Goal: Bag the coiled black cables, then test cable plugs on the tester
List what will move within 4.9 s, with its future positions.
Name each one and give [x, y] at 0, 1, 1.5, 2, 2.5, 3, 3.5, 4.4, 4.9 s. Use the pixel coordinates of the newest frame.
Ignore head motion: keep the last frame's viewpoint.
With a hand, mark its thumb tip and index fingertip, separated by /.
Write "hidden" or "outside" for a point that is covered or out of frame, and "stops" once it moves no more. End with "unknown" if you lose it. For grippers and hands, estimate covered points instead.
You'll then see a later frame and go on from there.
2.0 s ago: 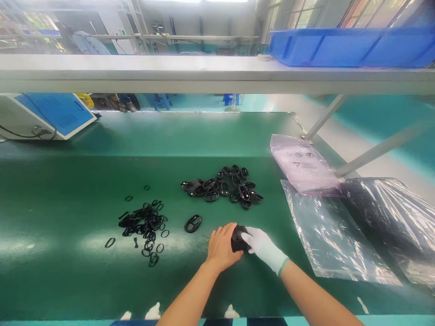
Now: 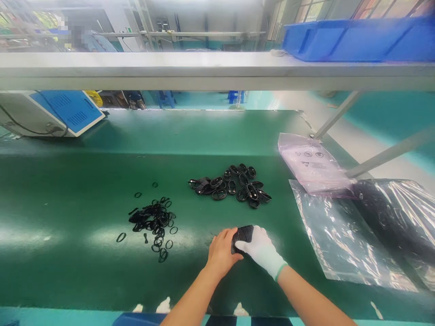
coiled black cable: [219, 195] [219, 218] [230, 242] hidden hidden hidden hidden hidden hidden
left hand: [239, 257]/[237, 230] [222, 224]/[218, 228] [231, 251]/[228, 259] [231, 260]/[227, 233] [232, 257]/[230, 229] [233, 257]/[230, 228] [239, 255]/[234, 227] stops

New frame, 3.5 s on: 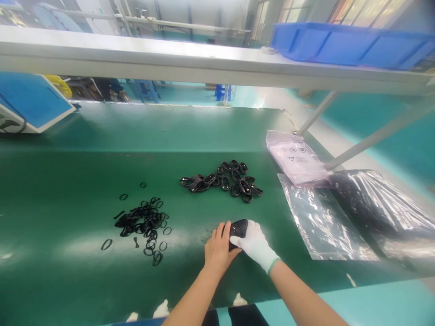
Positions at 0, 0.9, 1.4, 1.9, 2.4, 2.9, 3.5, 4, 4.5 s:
stack of coiled black cables: [238, 232] [237, 233] [238, 233] [236, 234] [234, 235] [234, 234] [230, 230] [238, 235] [396, 294]
clear plastic bag: [321, 221] [321, 221] [321, 221] [321, 221] [321, 221] [321, 221] [321, 221] [321, 221] [323, 210]
left hand: [236, 250]/[230, 223] [234, 252]/[231, 225] [236, 250]/[231, 224] [231, 254]/[226, 225] [231, 256]/[225, 224] [228, 254]/[225, 226] [221, 251]/[221, 227] [230, 248]/[227, 223] [341, 248]/[342, 234]
right hand: [234, 237]/[244, 225] [239, 236]/[243, 225] [238, 237]/[243, 225] [236, 237]/[245, 226] [231, 240]/[249, 220] [229, 242]/[251, 219] [227, 242]/[245, 219] [239, 238]/[248, 221] [409, 295]/[382, 272]

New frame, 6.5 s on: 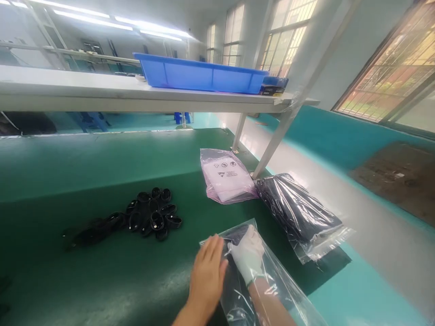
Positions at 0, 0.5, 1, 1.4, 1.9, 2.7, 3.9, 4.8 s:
stack of coiled black cables: hidden [239, 243] [242, 236] [242, 234] [243, 232] [242, 234] [245, 241] [245, 241]
clear plastic bag: [255, 276] [257, 275] [258, 272] [258, 270] [256, 273] [258, 276] [249, 290] [243, 287]
stack of coiled black cables: hidden hidden hidden hidden hidden hidden [132, 262] [134, 286]
left hand: [226, 267]/[229, 252] [218, 261]/[219, 240] [212, 258]/[217, 240] [210, 256]/[215, 238] [211, 249]/[218, 234] [212, 248]/[216, 233] [131, 264]/[139, 259] [126, 284]/[147, 266]

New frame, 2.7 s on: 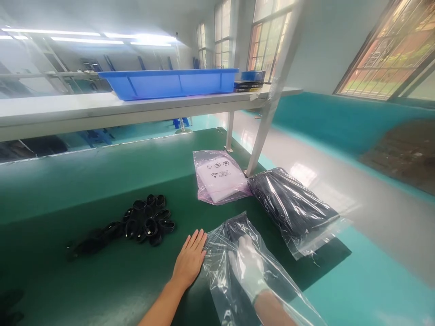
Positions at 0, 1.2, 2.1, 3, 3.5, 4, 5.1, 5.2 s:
clear plastic bag: [253, 273] [237, 289] [229, 288] stops
stack of coiled black cables: hidden [125, 267] [123, 291] [141, 289] [96, 298] outside [68, 323] outside
coiled black cable: hidden hidden [119, 247] [95, 288] hidden hidden hidden hidden
left hand: [204, 249]/[208, 234] [124, 270]/[132, 264] [118, 289]/[137, 271] [92, 289]/[113, 273] [81, 297]/[102, 272] [76, 304]/[97, 292] [73, 306]/[89, 296] [65, 323]/[90, 280]
right hand: [235, 252]/[239, 238] outside [107, 311]/[118, 290] [135, 304]/[145, 286] [76, 321]/[94, 299] outside/[56, 322] outside/[58, 320] outside/[56, 321]

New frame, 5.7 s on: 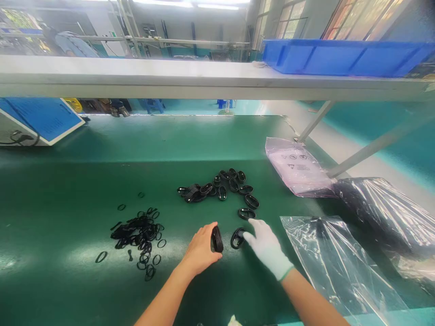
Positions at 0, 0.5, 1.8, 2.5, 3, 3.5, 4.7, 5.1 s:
stack of coiled black cables: [217, 240] [218, 240] [241, 234] [240, 234] [238, 234] [244, 231] [233, 236] [233, 236]
coiled black cable: hidden hidden hidden hidden hidden hidden [183, 194] [212, 243]
left hand: [217, 254]/[217, 224] [220, 260]/[220, 225] [238, 249]/[237, 222] [229, 225]/[227, 231] [234, 227]/[232, 234] [256, 207]/[251, 203] [186, 204]/[188, 200] [210, 256]/[214, 233]
right hand: [247, 232]/[249, 219] [240, 240]/[238, 230] [242, 234]/[240, 230] [240, 234]/[240, 230] [237, 236]/[240, 231] [235, 231]/[238, 228] [231, 238]/[240, 233] [230, 238]/[241, 231]

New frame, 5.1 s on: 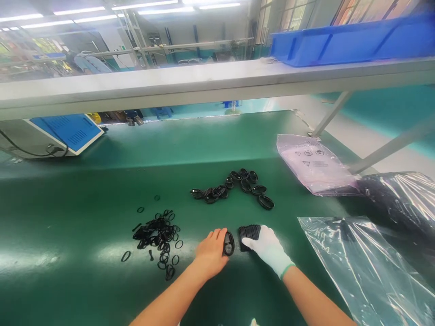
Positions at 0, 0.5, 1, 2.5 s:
left hand: [227, 257]/[230, 234] [238, 256]/[234, 227] [242, 258]/[235, 231] [235, 250]/[234, 229]

